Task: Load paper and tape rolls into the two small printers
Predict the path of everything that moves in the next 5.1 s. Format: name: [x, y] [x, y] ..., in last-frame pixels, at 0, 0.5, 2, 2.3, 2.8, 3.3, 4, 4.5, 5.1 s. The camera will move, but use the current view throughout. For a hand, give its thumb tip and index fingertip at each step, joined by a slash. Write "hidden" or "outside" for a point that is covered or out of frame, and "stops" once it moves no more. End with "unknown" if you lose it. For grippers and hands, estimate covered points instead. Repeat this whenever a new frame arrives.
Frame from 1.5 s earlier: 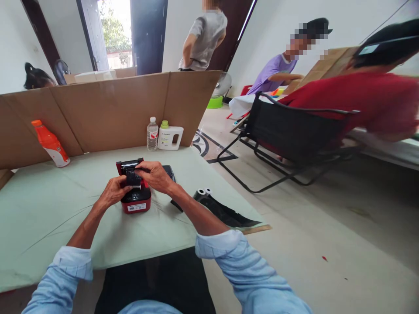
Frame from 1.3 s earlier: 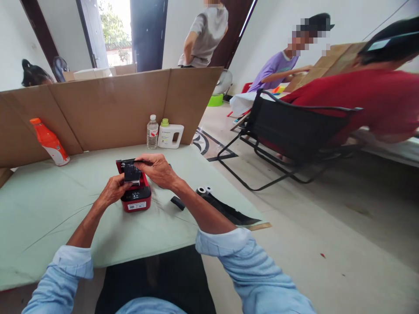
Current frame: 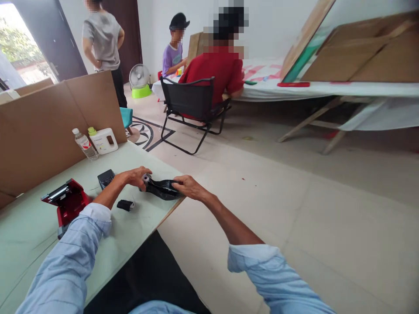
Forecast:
white roll with long black strip: [148, 181] hidden [141, 198] stops
black ribbon roll: [143, 191] [143, 189] [88, 238] [76, 221] [73, 224] [72, 221] [70, 216] [64, 209] [82, 221]
left hand: [144, 190]/[152, 177] [135, 193]/[145, 186] [81, 245]/[89, 234] [65, 228]/[70, 221] [63, 229]/[66, 221] [60, 225]/[61, 219] [65, 230]/[65, 206] [60, 218]/[64, 206] [74, 224]/[81, 217]
right hand: [173, 185]/[178, 189] [170, 195]/[174, 201] [91, 237]/[88, 238] [73, 218]/[72, 221] [69, 222]/[77, 224] [61, 240]/[62, 226] [57, 233]/[60, 214] [61, 210]/[68, 207] [85, 218]/[79, 220]

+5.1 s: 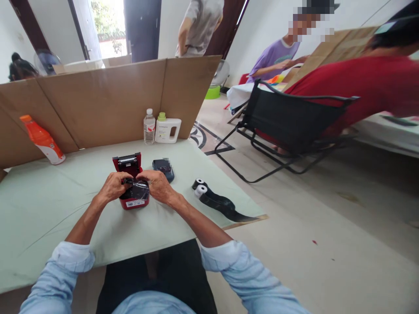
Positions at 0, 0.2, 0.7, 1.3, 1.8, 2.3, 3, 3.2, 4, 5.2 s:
red and black printer: [133, 185] [133, 185] [133, 185] [133, 185] [131, 183] [132, 184] [132, 184] [133, 183] [133, 188] [100, 192]
black ribbon roll: [136, 186] [135, 189] [133, 188] [130, 190] [131, 195] [130, 196] hidden hidden hidden hidden
left hand: [129, 185]/[136, 182] [126, 187]/[133, 189] [124, 187]/[130, 186] [119, 181]/[126, 179] [119, 171]/[118, 159] [125, 203]/[124, 183] [127, 203]/[124, 185] [128, 204]/[123, 185] [136, 209]/[123, 183] [103, 209]/[92, 185]
right hand: [141, 184]/[136, 183] [142, 184]/[135, 185] [138, 183]/[132, 186] [135, 188]/[129, 187] [139, 200]/[131, 199] [136, 205]/[133, 192] [139, 204]/[139, 177] [139, 203]/[140, 176] [138, 206]/[145, 185] [110, 205]/[113, 185]

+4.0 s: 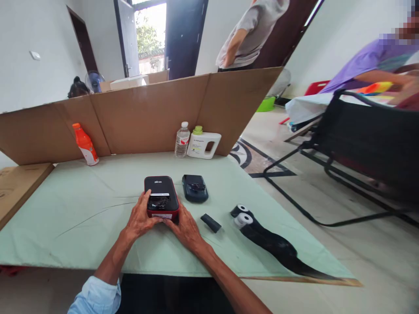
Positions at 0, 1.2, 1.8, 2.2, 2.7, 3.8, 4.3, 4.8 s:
red and black printer: [161, 197] [128, 194] [130, 188] stops
small dark blue printer: [194, 188] [194, 188] [194, 188] [194, 188] [194, 188] [184, 188] [174, 194] [175, 196]
small black and white paper roll: [210, 222] [210, 222] [210, 222] [210, 222] [210, 222] [213, 211] [218, 207] [218, 207]
left hand: [161, 220]/[151, 190] [128, 211]/[121, 186] [121, 214]/[117, 192] [164, 217]/[168, 207] [188, 208]/[188, 190] [182, 202]/[178, 171] [175, 211]/[166, 180] [172, 212]/[162, 187]
right hand: [163, 217]/[173, 196] [134, 209]/[139, 190] [145, 222]/[141, 208] [191, 241]/[186, 241] [216, 227]/[218, 214] [212, 216]/[212, 214] [186, 205]/[188, 190] [174, 210]/[183, 189]

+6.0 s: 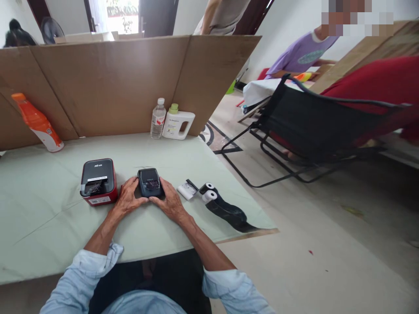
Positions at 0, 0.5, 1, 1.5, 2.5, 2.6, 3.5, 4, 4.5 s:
left hand: [147, 200]/[143, 179] [145, 199]/[143, 177] [137, 186]/[141, 177] [139, 180]/[139, 168] [138, 179]/[138, 168] [137, 179]/[139, 167] [140, 180]/[147, 167] [141, 178]/[146, 167] [142, 177]/[146, 168]

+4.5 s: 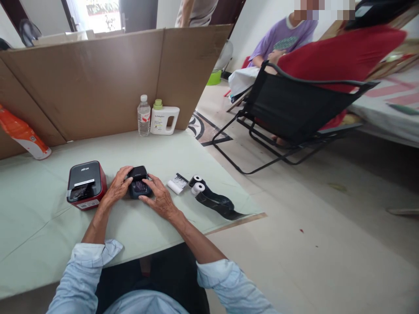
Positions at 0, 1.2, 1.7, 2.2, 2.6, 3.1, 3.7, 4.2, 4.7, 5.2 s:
right hand: [140, 196]/[141, 180] [140, 196]/[142, 179] [140, 194]/[141, 180] [143, 185]/[139, 181] [146, 181]/[141, 180] [148, 182]/[142, 180] [144, 189]/[137, 188] [145, 190]/[136, 189] [145, 185]/[136, 185] [150, 191]/[144, 190]

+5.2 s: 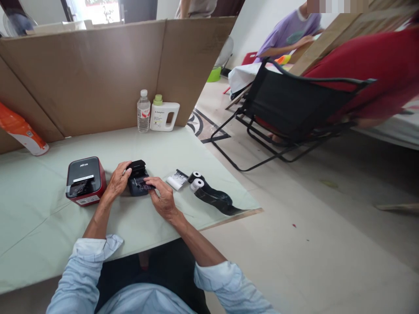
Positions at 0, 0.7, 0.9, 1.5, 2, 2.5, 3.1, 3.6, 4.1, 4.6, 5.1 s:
small black and white paper roll: [176, 180] [176, 180] [176, 180] [176, 180] [171, 181] [170, 181] [160, 182] [158, 192] [170, 188] [161, 188] [144, 184]
small glossy black roll: [142, 183] [164, 193] [173, 202] [173, 210] stops
left hand: [130, 169]/[133, 162] [131, 170]/[134, 163] [131, 170]/[134, 163] [131, 174]/[134, 165] [130, 177]/[135, 166] [132, 178]/[136, 166] [156, 192]/[158, 187] [152, 188]/[154, 184] [137, 178]/[140, 165] [135, 175]/[137, 164] [134, 171]/[136, 163]
right hand: [150, 186]/[144, 186] [169, 197]/[163, 194] [173, 212]/[170, 202] [183, 176]/[184, 179] [173, 178]/[172, 175] [171, 173]/[171, 175] [159, 171]/[160, 174] [157, 207]/[152, 181] [167, 189]/[160, 182] [163, 189]/[155, 185] [154, 183]/[141, 177]

